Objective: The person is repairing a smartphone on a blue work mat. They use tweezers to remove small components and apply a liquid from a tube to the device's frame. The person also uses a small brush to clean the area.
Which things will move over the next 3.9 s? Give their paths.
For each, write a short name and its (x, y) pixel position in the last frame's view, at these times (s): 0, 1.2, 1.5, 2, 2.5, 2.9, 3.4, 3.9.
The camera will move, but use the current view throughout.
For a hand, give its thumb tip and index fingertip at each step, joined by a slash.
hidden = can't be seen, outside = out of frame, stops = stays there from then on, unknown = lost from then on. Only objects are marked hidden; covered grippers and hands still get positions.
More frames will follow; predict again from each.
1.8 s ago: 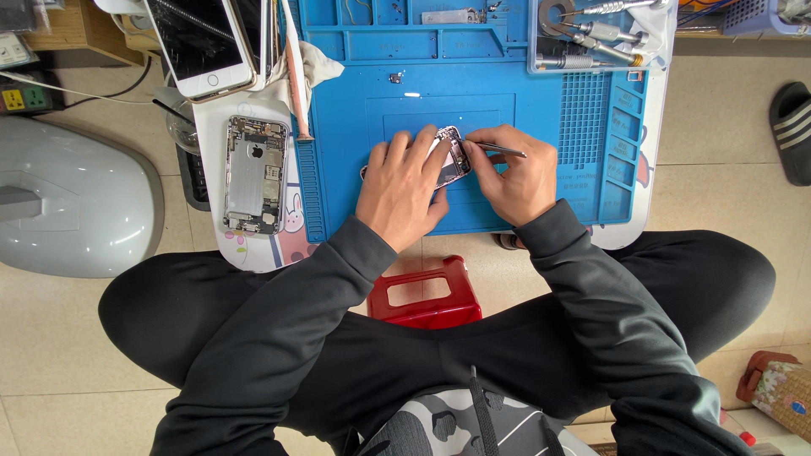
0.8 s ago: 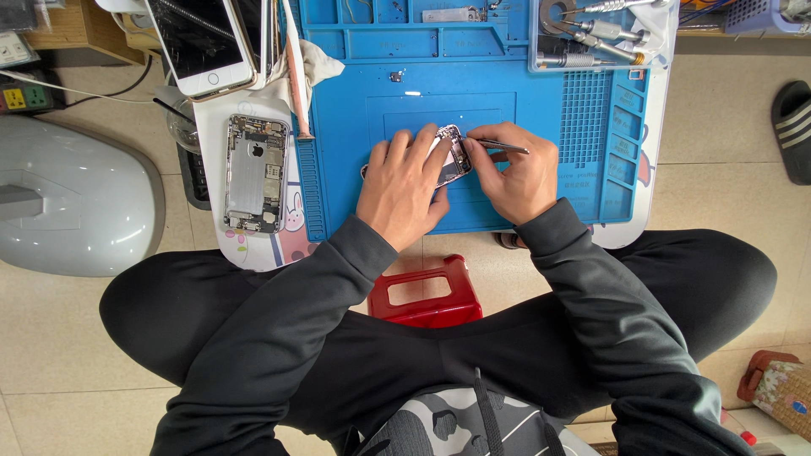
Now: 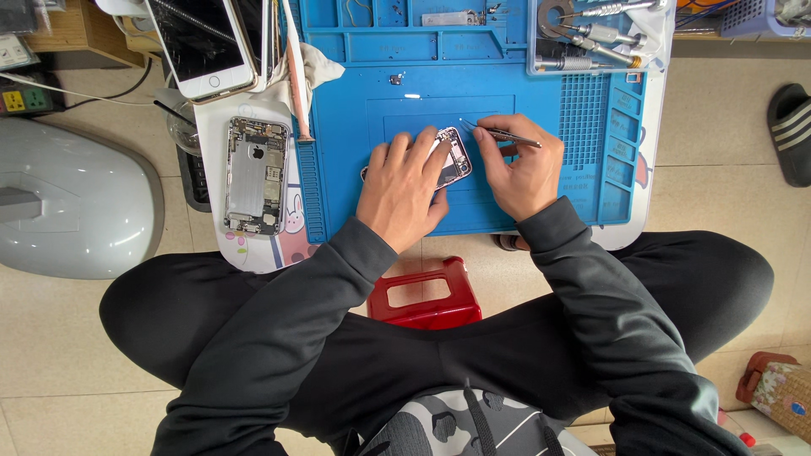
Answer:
curved metal tweezers: (504, 134) (510, 138) (535, 145) (517, 180) (515, 181) (522, 134) (505, 138) (505, 137)
left hand: (438, 191)/(446, 148) (444, 151)/(446, 150) (445, 139)/(448, 137) (451, 148)/(455, 140) (451, 150)/(455, 141) (450, 162)/(442, 138) (451, 185)/(445, 146) (451, 185)/(446, 147)
right hand: (480, 126)/(480, 125) (472, 144)/(470, 146) (498, 142)/(496, 137) (477, 157)/(474, 161) (476, 158)/(472, 165) (496, 127)/(492, 125) (481, 132)/(476, 132) (478, 132)/(474, 133)

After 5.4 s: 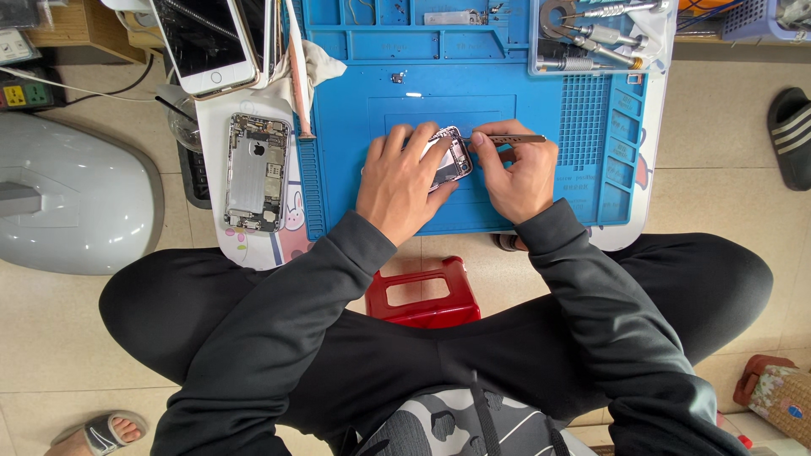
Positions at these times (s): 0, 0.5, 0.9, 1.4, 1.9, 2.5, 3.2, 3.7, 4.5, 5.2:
curved metal tweezers: (504, 138) (504, 138) (504, 139) (533, 126) (516, 91) stops
silver precision screwdriver: (606, 34) (606, 34) (606, 34) (606, 34) (606, 34) (610, 34) (525, 130) (513, 114) (505, 115) (502, 117)
right hand: (480, 131)/(473, 135) (478, 132)/(473, 137) (477, 133)/(473, 138) (517, 108)/(511, 106) (532, 129)/(511, 125) (612, 40)/(620, 25) (515, 128)/(517, 123) (490, 117)/(489, 114) (483, 120)/(484, 116) (478, 121)/(482, 113)

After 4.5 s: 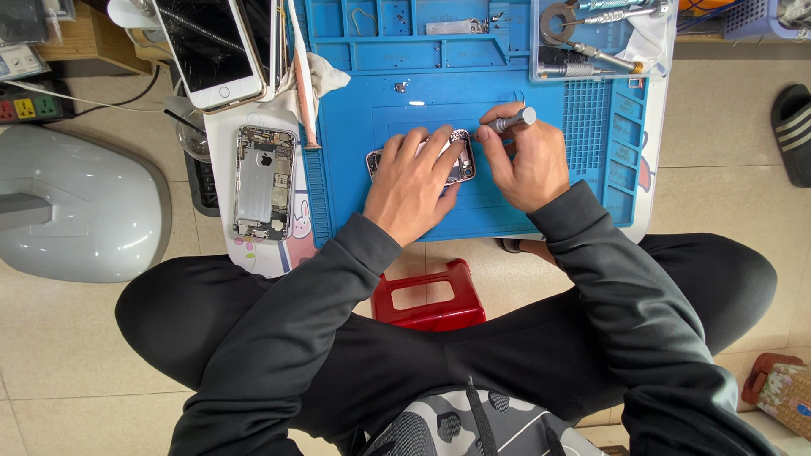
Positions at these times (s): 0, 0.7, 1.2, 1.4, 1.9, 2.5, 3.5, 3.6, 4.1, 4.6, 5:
silver precision screwdriver: (508, 123) (505, 125) (502, 125) (504, 129) (501, 135) (500, 135) (479, 124) (482, 123) (475, 126) (473, 126) (470, 131)
right hand: (486, 127)/(487, 123) (481, 128)/(485, 120) (478, 129)/(482, 121) (478, 131)/(482, 124) (477, 135)/(479, 131) (480, 136)/(495, 111) (477, 112)/(483, 117) (476, 112)/(485, 118) (479, 114)/(479, 114) (474, 117)/(474, 112) (476, 118)/(470, 115)

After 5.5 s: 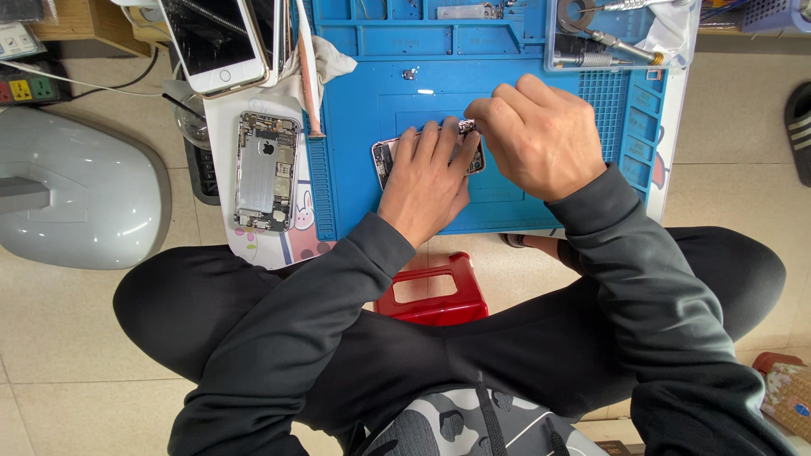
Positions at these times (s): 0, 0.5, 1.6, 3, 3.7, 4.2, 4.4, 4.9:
rose gold phone housing: (428, 153) (429, 153) (428, 153) (437, 154) (443, 153) (448, 174) (452, 182) (466, 176)
silver precision screwdriver: (479, 123) (485, 118) (485, 118) (556, 102) (568, 110) (655, 22) (635, 36) (634, 26)
left hand: (460, 169)/(471, 129) (469, 181)/(470, 130) (469, 179)/(473, 130) (475, 171)/(472, 124) (452, 178)/(456, 141) (442, 173)/(442, 129) (443, 160)/(442, 115) (455, 156)/(451, 117)
right hand: (477, 114)/(473, 109) (479, 111)/(483, 102) (484, 107)/(478, 98) (571, 80)/(567, 58) (560, 110)/(570, 97) (653, 18)/(661, 12) (638, 38)/(644, 21) (647, 32)/(645, 23)

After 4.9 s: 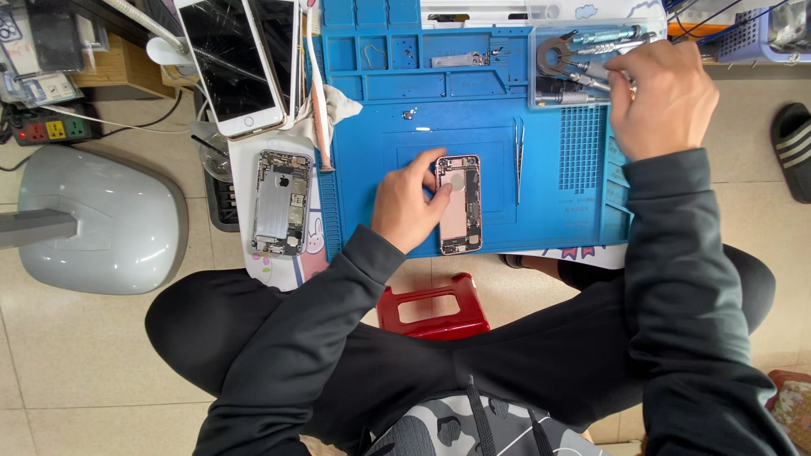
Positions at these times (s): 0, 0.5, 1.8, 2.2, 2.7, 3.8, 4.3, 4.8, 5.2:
curved metal tweezers: (520, 161) (518, 162) (519, 165) (511, 159) (522, 134) (512, 190) (512, 191) (502, 191) (500, 178)
left hand: (450, 186)/(446, 151) (445, 172)/(447, 146) (358, 116)/(369, 131) (354, 121)/(369, 127) (407, 123)/(423, 132) (446, 156)/(461, 156) (452, 157)/(467, 159) (450, 161)/(459, 160) (446, 159)/(454, 156)
right hand: (616, 75)/(613, 68) (511, 158)/(515, 153) (520, 164)/(514, 158) (510, 159)/(498, 152) (515, 130)/(515, 124) (480, 167)/(472, 174) (481, 169)/(475, 176) (476, 173)/(470, 177) (474, 165)/(466, 164)

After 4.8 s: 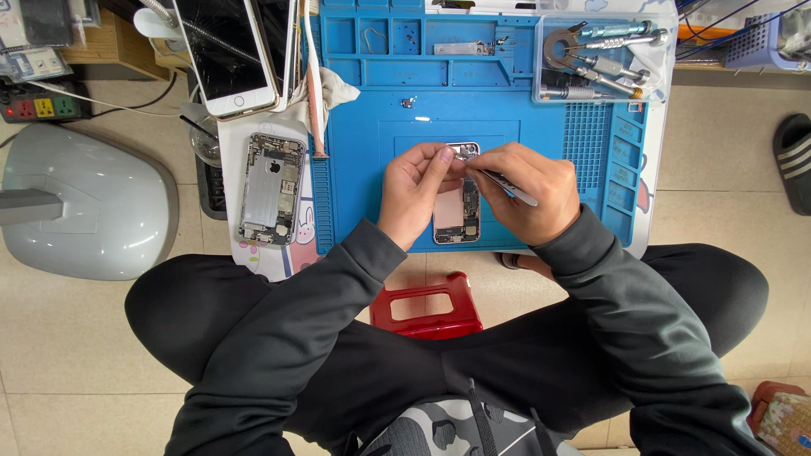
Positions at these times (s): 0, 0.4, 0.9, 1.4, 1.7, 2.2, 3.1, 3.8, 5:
rose gold phone housing: (456, 198) (456, 198) (456, 198) (456, 198) (456, 198) (456, 198) (450, 194) (438, 173) (446, 184)
curved metal tweezers: (501, 182) (499, 168) (500, 164) (495, 171) (494, 171) (501, 146) (519, 149) (535, 139) (517, 151)
left hand: (448, 152)/(458, 151) (444, 150)/(452, 147) (443, 148)/(454, 145) (442, 151)/(454, 148) (444, 150)/(453, 148) (435, 141)/(440, 133) (435, 178)/(425, 147) (423, 144)/(426, 116) (442, 172)/(446, 126)
right hand: (474, 164)/(468, 167) (472, 156)/(464, 154) (473, 153)/(467, 150) (468, 159)/(460, 157) (467, 159)/(461, 158) (484, 142)/(483, 140) (486, 152)/(484, 146) (506, 138)/(502, 134) (491, 147)/(489, 145)

